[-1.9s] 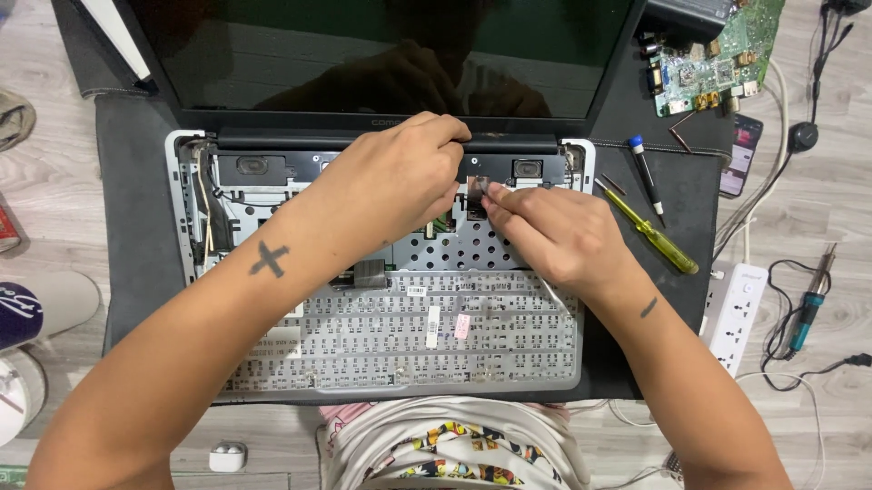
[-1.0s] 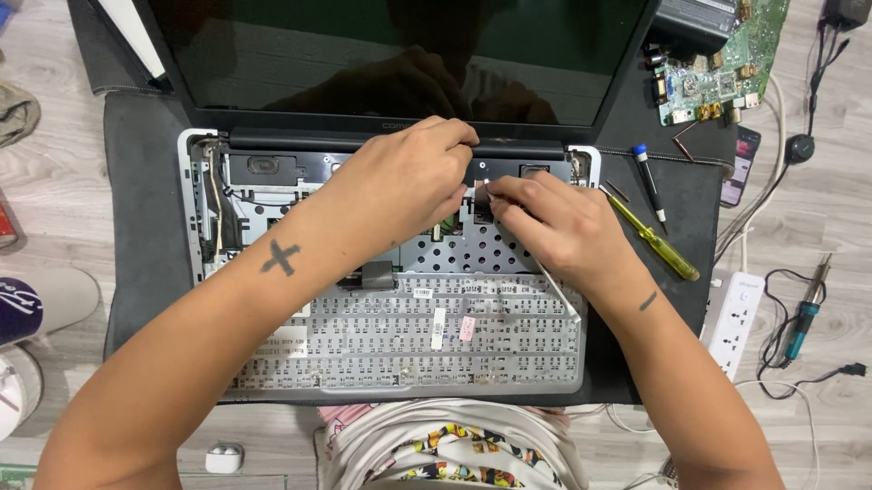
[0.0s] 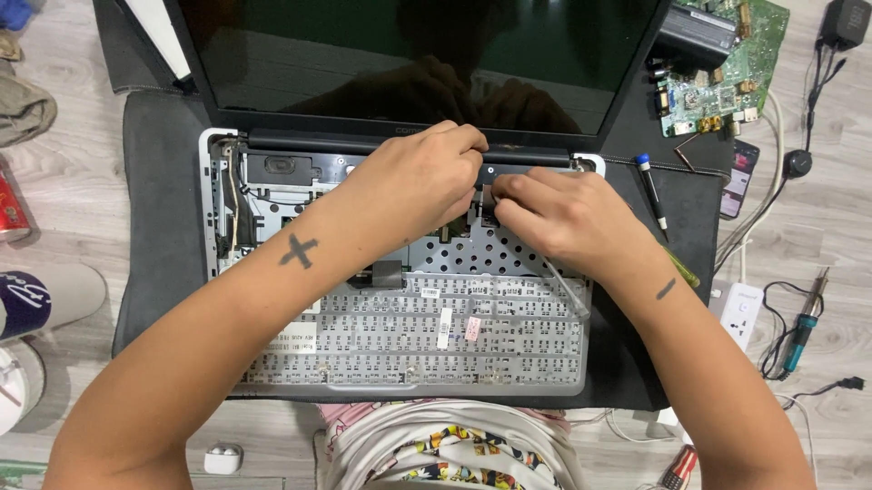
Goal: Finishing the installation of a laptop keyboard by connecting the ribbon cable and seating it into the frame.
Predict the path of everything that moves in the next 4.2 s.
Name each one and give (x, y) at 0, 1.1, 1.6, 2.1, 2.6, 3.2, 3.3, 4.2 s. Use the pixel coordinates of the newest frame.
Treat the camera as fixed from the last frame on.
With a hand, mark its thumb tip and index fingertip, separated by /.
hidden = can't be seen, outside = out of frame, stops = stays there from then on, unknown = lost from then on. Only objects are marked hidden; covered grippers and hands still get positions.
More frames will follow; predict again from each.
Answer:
thin metal pry tool: (548, 264) (556, 255) (553, 257) (572, 261) (620, 376) (616, 400) (611, 408) (615, 416)
left hand: (463, 181)/(464, 171) (465, 176)/(467, 166) (465, 178)/(468, 166) (469, 194)/(476, 167) (497, 343)/(501, 333) (540, 325)/(545, 312) (552, 328)/(553, 325) (545, 313)/(536, 327)
right hand: (493, 193)/(507, 212) (496, 203)/(513, 215) (495, 199)/(514, 217) (502, 220)/(512, 231) (531, 353)/(549, 362) (560, 346)/(575, 349) (563, 358)/(569, 347) (563, 364)/(574, 369)

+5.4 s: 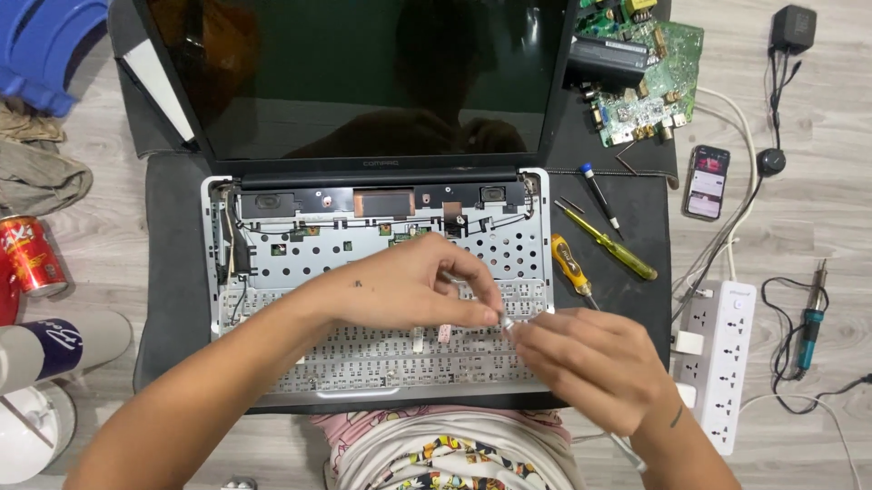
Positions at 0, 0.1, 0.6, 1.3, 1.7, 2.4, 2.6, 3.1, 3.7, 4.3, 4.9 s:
thin metal pry tool: (575, 396) (591, 374) (595, 255) (586, 240) (583, 245) (565, 243) (565, 243) (560, 248) (550, 254) stops
left hand: (498, 324)/(498, 326) (506, 276)/(511, 274) (505, 195)/(498, 195) (507, 191)/(490, 200) (507, 194)/(492, 200) (495, 194)/(481, 201) (497, 192)/(482, 200) (487, 194)/(477, 201) (459, 206)/(472, 218) (465, 199)/(480, 198) (465, 202)/(481, 201)
right hand: (521, 354)/(521, 348) (532, 334)/(531, 322) (535, 224)/(534, 222) (529, 218)/(530, 221) (532, 215)/(531, 220) (525, 207)/(522, 219) (524, 209)/(523, 218) (520, 210)/(518, 216) (517, 208)/(521, 217) stops

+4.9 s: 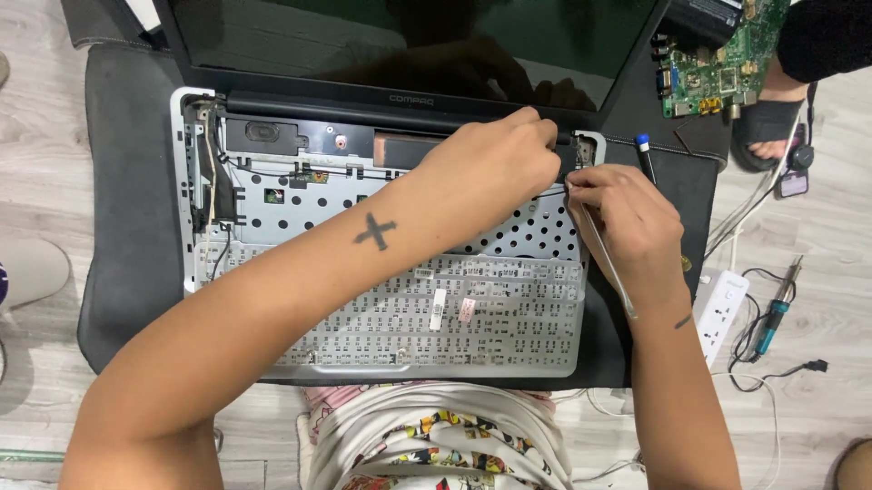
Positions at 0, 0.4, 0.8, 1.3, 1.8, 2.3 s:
thin metal pry tool: (602, 249) (599, 250) (599, 248) (602, 255) (605, 253) (617, 265)
right hand: (571, 181)/(572, 196) (569, 180)/(571, 198) (569, 184)/(571, 199) (568, 189)/(571, 204) (570, 189)/(571, 202) (571, 201)/(569, 215)

